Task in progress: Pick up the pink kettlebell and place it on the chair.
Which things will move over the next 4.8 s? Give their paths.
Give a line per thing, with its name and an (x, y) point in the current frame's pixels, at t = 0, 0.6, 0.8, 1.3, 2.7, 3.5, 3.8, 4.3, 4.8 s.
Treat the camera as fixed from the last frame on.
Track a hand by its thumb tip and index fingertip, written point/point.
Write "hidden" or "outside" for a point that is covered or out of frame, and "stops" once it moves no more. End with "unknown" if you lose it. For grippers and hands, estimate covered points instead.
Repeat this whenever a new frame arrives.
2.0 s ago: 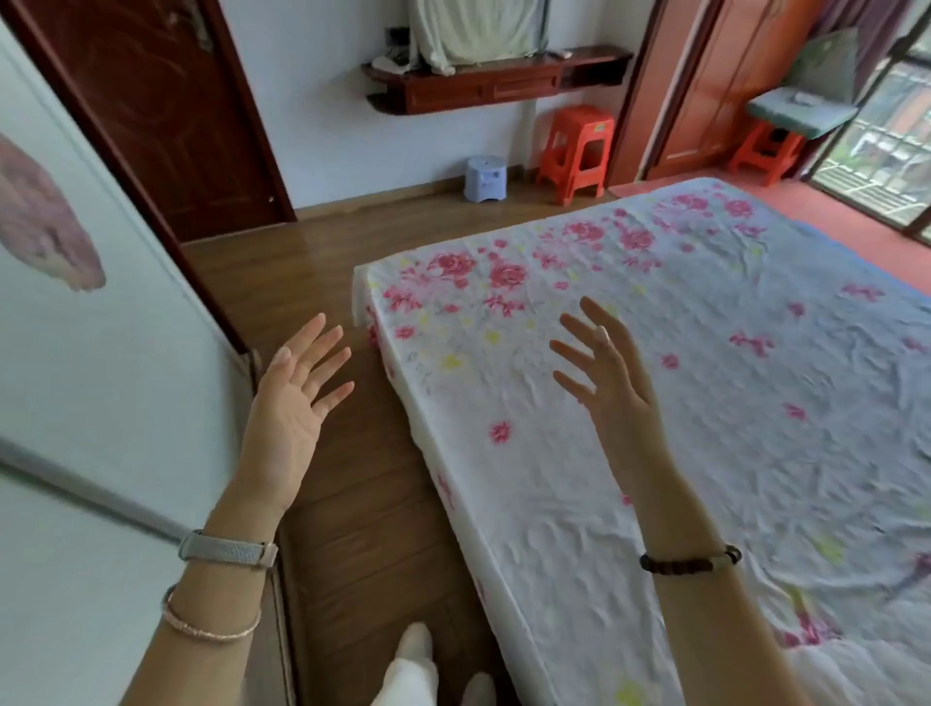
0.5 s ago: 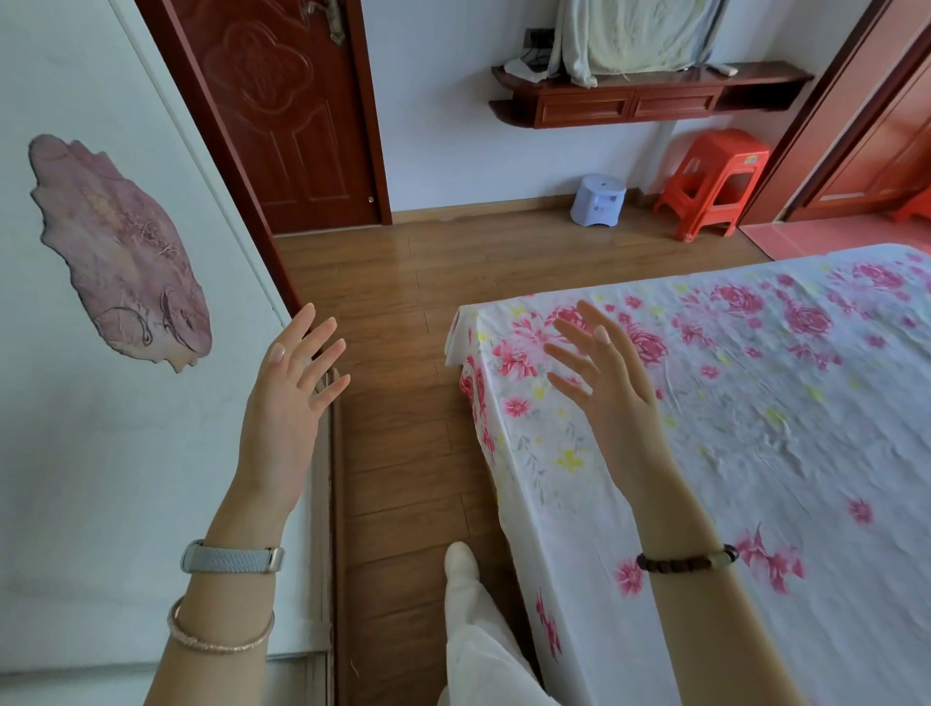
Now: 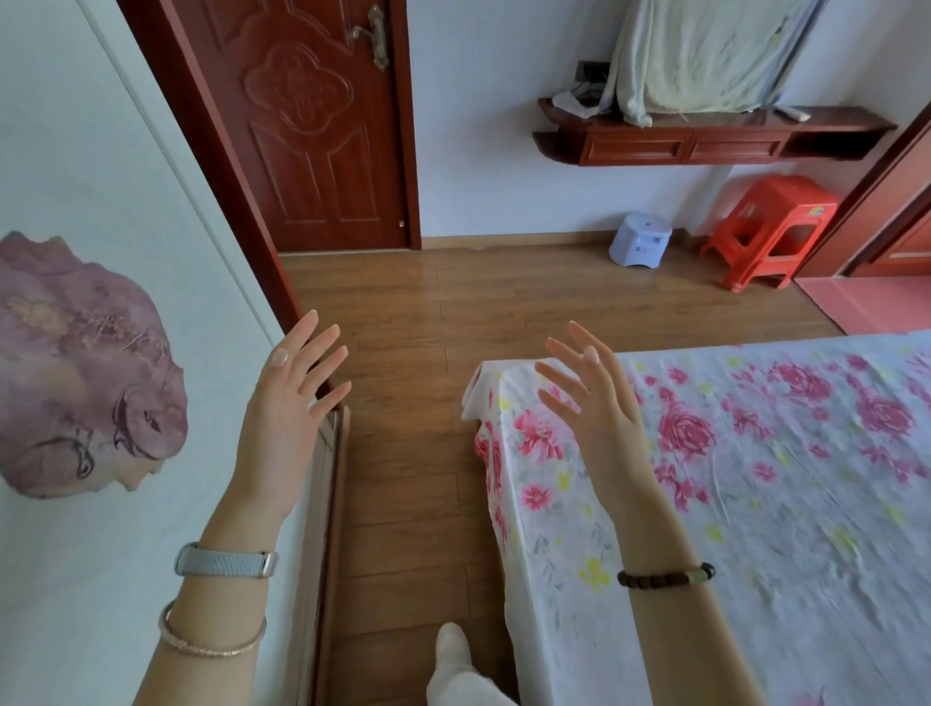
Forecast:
left hand: (289, 353)/(316, 315) (341, 232)/(358, 216) (353, 188)/(370, 184) (341, 120)/(361, 118) (488, 49)/(505, 59) (617, 20)/(633, 38) (657, 23)/(674, 47) (738, 31)/(752, 53) (791, 61)/(809, 69)
right hand: (585, 350)/(568, 326) (556, 238)/(546, 227) (547, 209)/(540, 200) (511, 142)/(511, 144) (580, 91)/(585, 95) (668, 43)/(686, 67) (716, 67)/(726, 74) (805, 84)/(814, 84) (877, 74)/(887, 95)

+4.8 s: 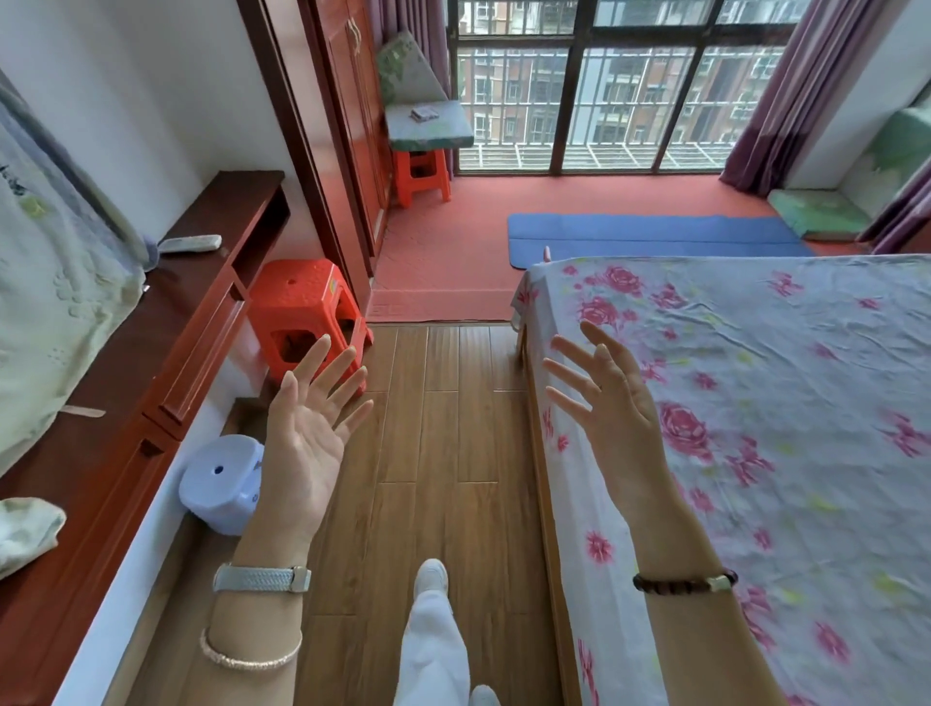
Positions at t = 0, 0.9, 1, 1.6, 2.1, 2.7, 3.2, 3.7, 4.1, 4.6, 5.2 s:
left hand: (295, 371)/(332, 338) (340, 125)/(361, 135) (348, 120)/(369, 131) (391, 57)/(403, 69) (410, 47)/(422, 59) (411, 43)/(424, 53) (430, 51)/(444, 55) (476, 23)/(486, 36) (505, 30)/(513, 44) (538, 47)/(546, 56) (551, 119)/(557, 119)
right hand: (596, 348)/(577, 325) (507, 144)/(509, 147) (509, 145)/(508, 144) (500, 68)/(508, 88) (505, 57)/(516, 81) (488, 43)/(500, 64) (510, 58)/(513, 65) (544, 42)/(548, 51) (566, 51)/(568, 53) (584, 60)/(587, 63) (581, 123)/(585, 124)

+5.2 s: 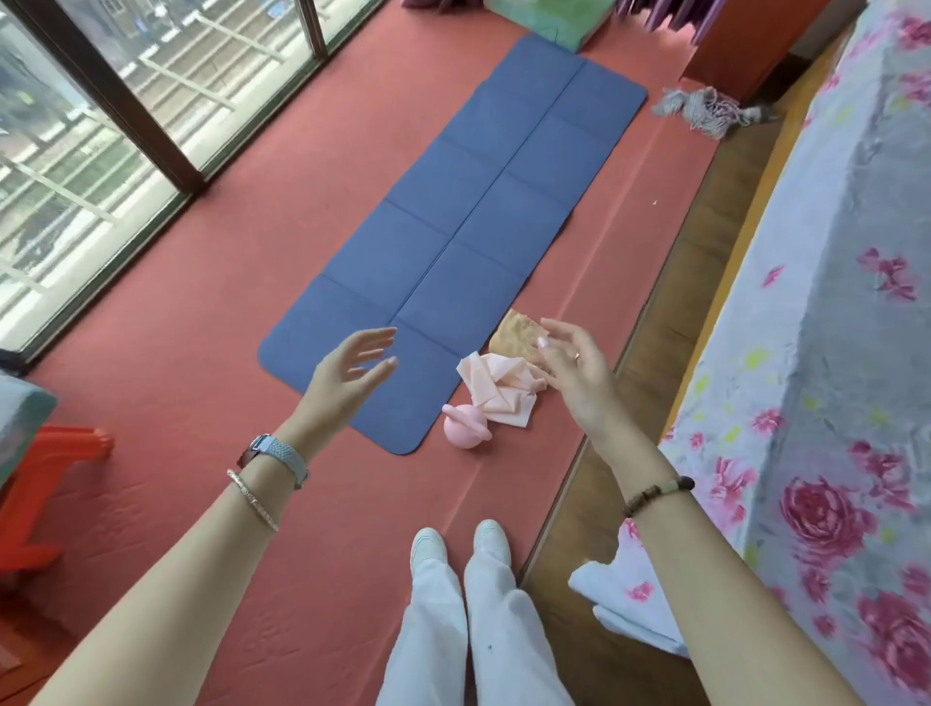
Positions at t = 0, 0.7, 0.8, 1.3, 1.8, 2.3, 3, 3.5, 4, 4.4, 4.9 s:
pink kettlebell: (465, 425) (465, 425) (465, 425) (461, 426) (463, 427) (464, 424) (391, 426) (229, 455) (86, 418) (7, 308) outside
left hand: (396, 360)/(397, 334) (444, 418)/(453, 396) (447, 418)/(457, 396) (449, 419)/(457, 411) (453, 424)/(453, 420) (442, 423)/(445, 419) (344, 433)/(347, 420) (128, 475)/(129, 460) outside outside outside
right hand: (541, 340)/(539, 322) (478, 423)/(486, 402) (474, 426)/(482, 405) (465, 432)/(468, 427) (472, 434)/(472, 430) (479, 435)/(473, 428) (408, 423)/(392, 419) (224, 449)/(190, 456) (41, 405)/(24, 397) outside outside

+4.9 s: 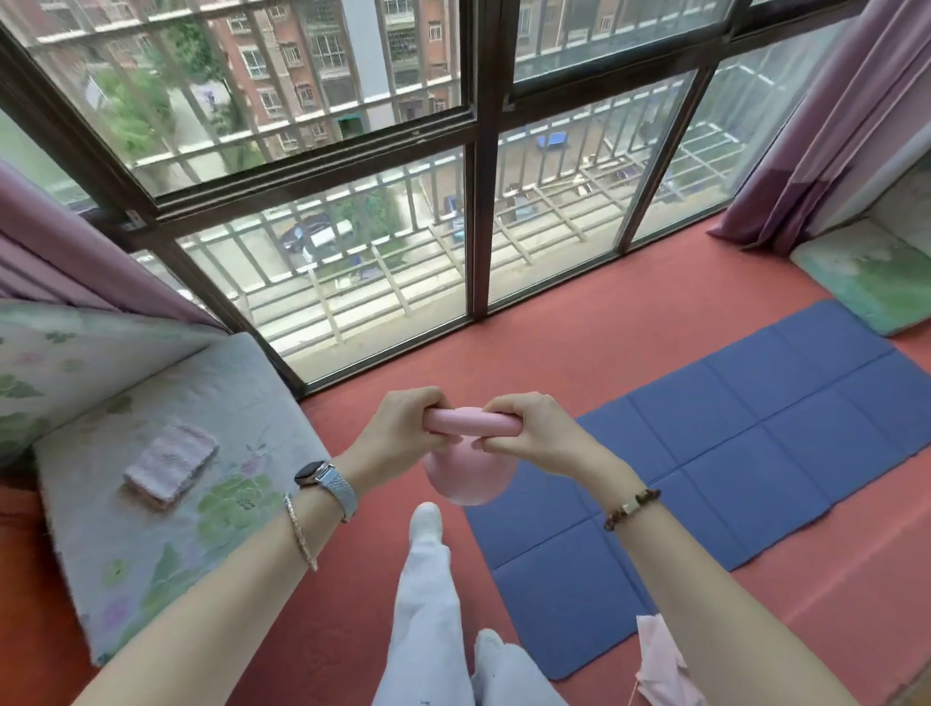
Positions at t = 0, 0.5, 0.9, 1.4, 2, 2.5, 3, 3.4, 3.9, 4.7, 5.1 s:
pink kettlebell: (470, 454) (445, 310) (468, 247) (534, 197) (634, 158) (715, 135) (795, 94) (856, 92) outside outside outside
left hand: (452, 435)/(443, 423) (432, 298)/(433, 282) (457, 228)/(458, 218) (530, 181)/(535, 165) (628, 146)/(639, 138) (709, 129)/(724, 118) (795, 82)/(811, 73) (858, 80)/(874, 69) outside outside outside
right hand: (476, 441)/(479, 428) (448, 298)/(456, 293) (474, 233)/(477, 227) (546, 177)/(548, 169) (645, 143)/(654, 128) (725, 122)/(733, 114) (815, 75)/(821, 75) (878, 74)/(884, 75) outside outside outside

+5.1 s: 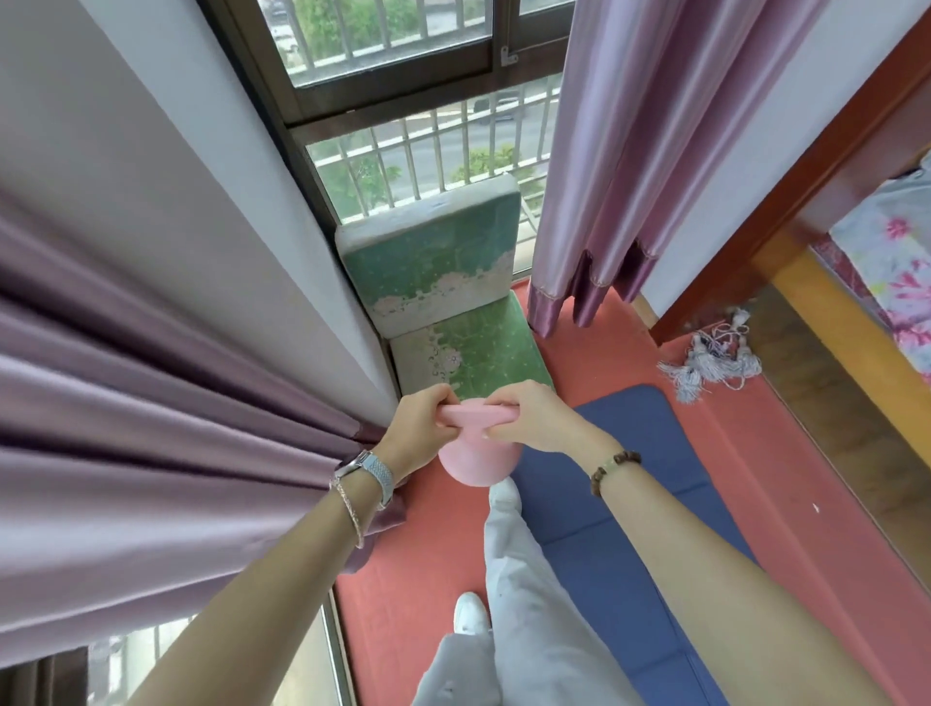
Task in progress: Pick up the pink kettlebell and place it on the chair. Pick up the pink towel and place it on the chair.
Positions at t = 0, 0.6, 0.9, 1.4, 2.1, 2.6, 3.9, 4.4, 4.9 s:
pink kettlebell: (479, 443) (475, 361) (467, 357) (456, 339) (443, 333) stops
left hand: (447, 429)/(453, 416) (449, 354)/(455, 341) (445, 348)/(451, 337) (440, 334)/(443, 328) (424, 325)/(429, 317) (422, 324)/(426, 316) (429, 282)/(436, 284) (455, 244)/(469, 251) (545, 245)/(563, 258)
right hand: (490, 434)/(481, 414) (490, 348)/(475, 341) (480, 342)/(468, 335) (465, 328)/(457, 320) (444, 324)/(442, 315) (440, 324)/(438, 315) (506, 285)/(503, 282) (588, 282)/(577, 276) (723, 368)/(705, 358)

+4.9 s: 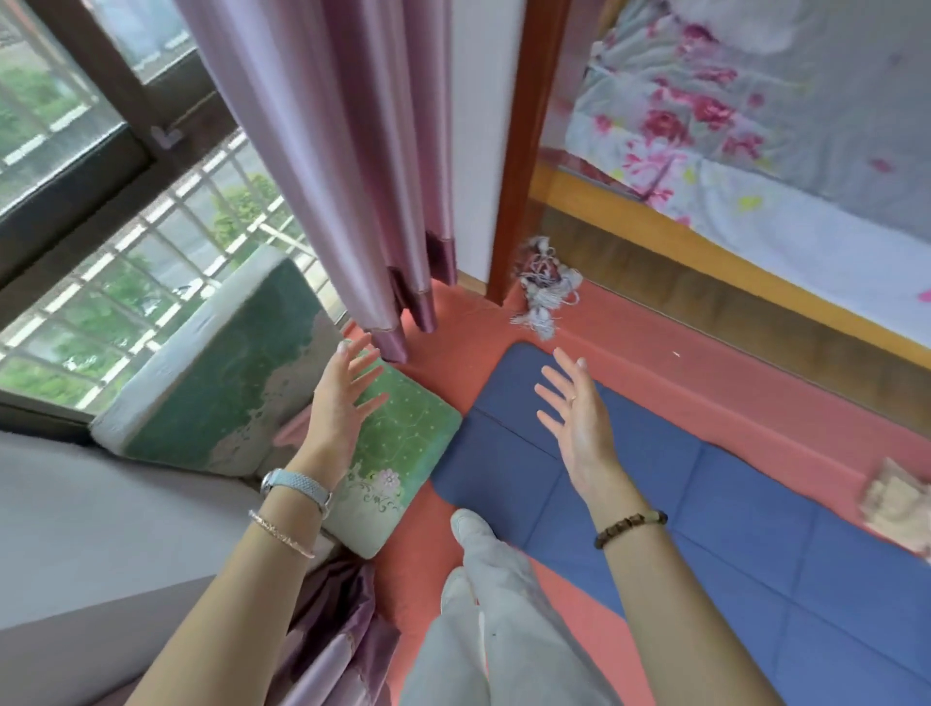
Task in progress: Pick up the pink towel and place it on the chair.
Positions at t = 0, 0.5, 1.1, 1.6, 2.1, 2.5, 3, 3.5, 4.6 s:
left hand: (350, 343)/(377, 337) (520, 353)/(546, 351) outside outside outside outside outside outside outside
right hand: (586, 363)/(563, 353) (806, 472)/(764, 440) outside outside outside unknown

